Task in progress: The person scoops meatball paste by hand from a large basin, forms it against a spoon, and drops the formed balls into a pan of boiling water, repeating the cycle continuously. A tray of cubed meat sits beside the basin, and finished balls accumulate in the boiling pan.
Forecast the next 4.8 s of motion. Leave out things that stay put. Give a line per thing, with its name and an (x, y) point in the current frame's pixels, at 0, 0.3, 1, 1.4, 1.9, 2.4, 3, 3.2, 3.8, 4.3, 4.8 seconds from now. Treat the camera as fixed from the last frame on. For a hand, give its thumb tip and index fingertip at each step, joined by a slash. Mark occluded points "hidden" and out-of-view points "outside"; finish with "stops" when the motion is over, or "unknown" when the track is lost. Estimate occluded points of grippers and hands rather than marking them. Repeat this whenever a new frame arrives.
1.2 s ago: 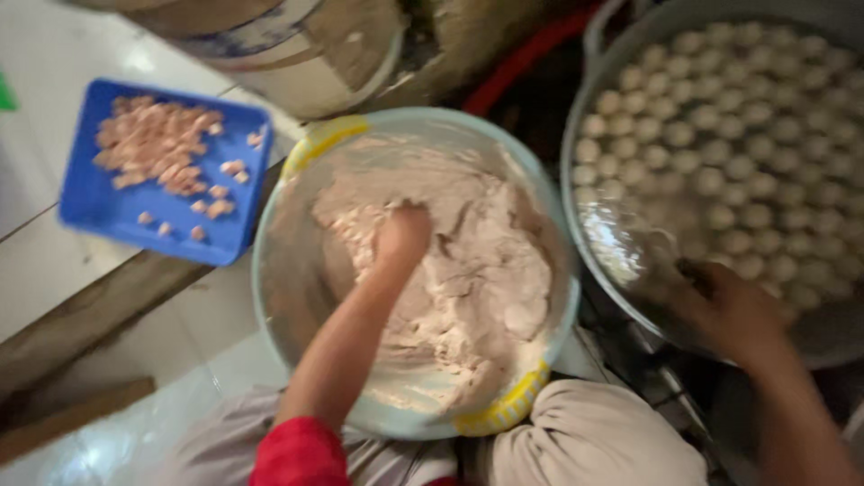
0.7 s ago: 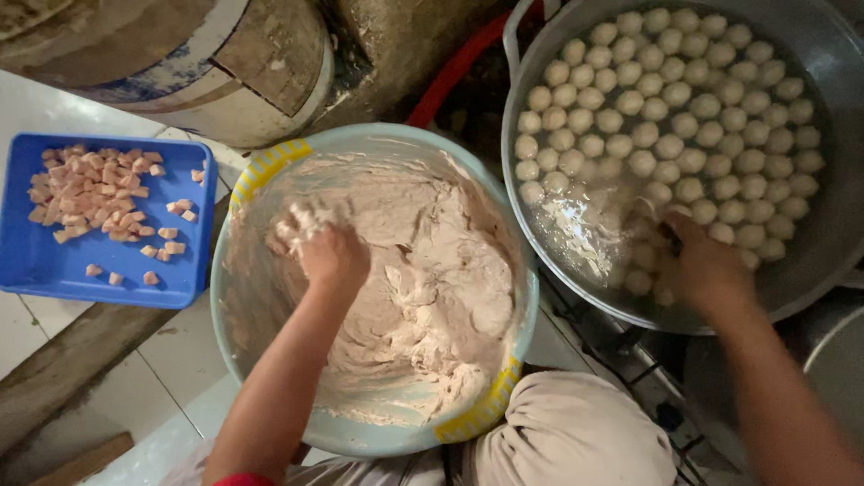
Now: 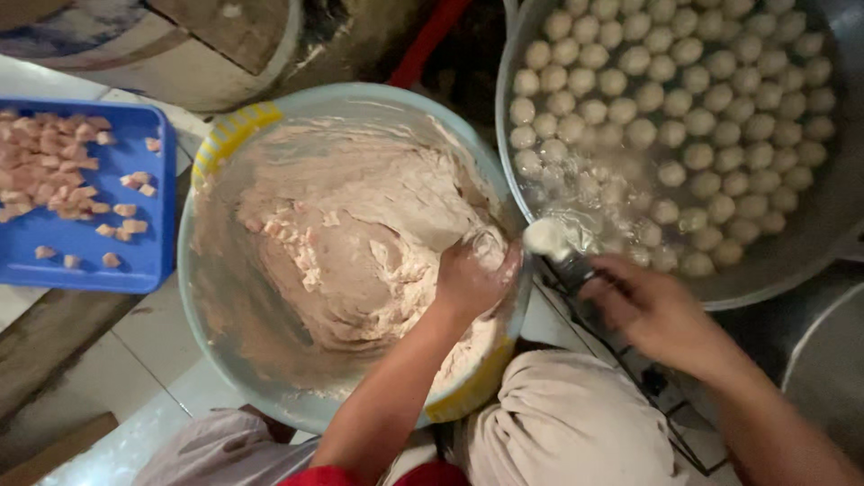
small black-handled scoop spoon: (560, 254) (534, 270) (566, 257) (546, 260) (609, 219) (539, 247) (594, 199) (536, 246) (664, 196) (540, 276) (664, 205)
handful of pink meatball paste: (486, 251) (487, 256) (492, 262) (488, 247) (486, 252) (469, 222) (484, 241) (490, 243) (484, 246) (495, 254) (472, 227)
left hand: (517, 252)/(509, 253) (517, 264)/(509, 261) (518, 250)/(505, 254) (514, 262)/(499, 237) (513, 250)/(504, 256) (494, 246)/(487, 228) (514, 232)/(502, 246) (512, 244)/(510, 245) (510, 239)/(503, 243) (529, 261)/(518, 260) (501, 231)/(470, 206)
right hand: (597, 291)/(586, 271) (565, 308)/(556, 266) (595, 290)/(592, 253) (580, 295)/(567, 262) (624, 260)/(617, 229) (575, 272)/(556, 245) (604, 233)/(604, 206) (565, 280)/(557, 250) (671, 226)/(678, 190) (564, 311)/(556, 273) (662, 241)/(672, 198)

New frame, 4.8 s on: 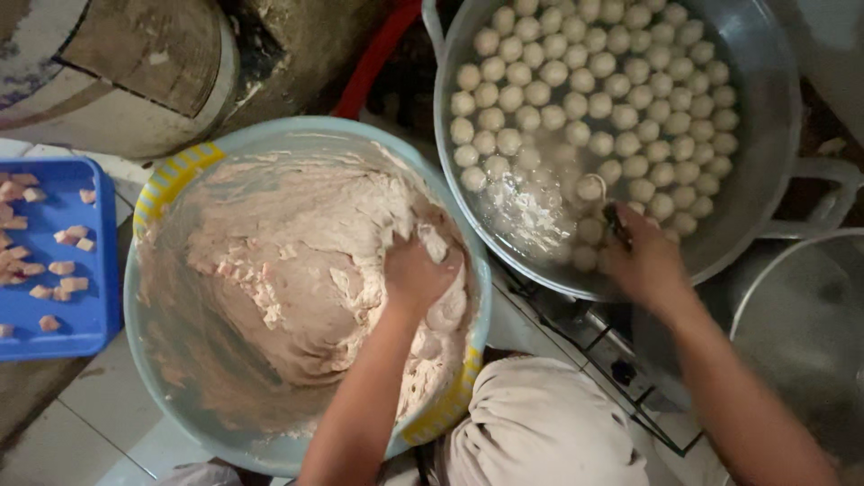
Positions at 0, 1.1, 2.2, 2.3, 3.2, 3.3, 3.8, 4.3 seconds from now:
small black-handled scoop spoon: (603, 205) (547, 249) (578, 206) (592, 198) (550, 224) (592, 194) (604, 182) (500, 278)
handful of pink meatball paste: (429, 244) (442, 265) (443, 269) (444, 271) (402, 286) (414, 288) (450, 268) (453, 262)
left hand: (458, 245)/(426, 224) (468, 267)/(457, 265) (469, 268)/(454, 265) (466, 262)/(453, 264) (443, 273)/(412, 292) (444, 279)/(407, 279) (478, 255)/(467, 267) (487, 273)/(468, 271)
right hand: (606, 238)/(610, 197) (567, 291)/(563, 250) (582, 232)/(586, 192) (600, 227)/(602, 197) (568, 252)/(556, 234) (597, 225)/(594, 207) (615, 228)/(614, 204) (535, 304)/(521, 282)

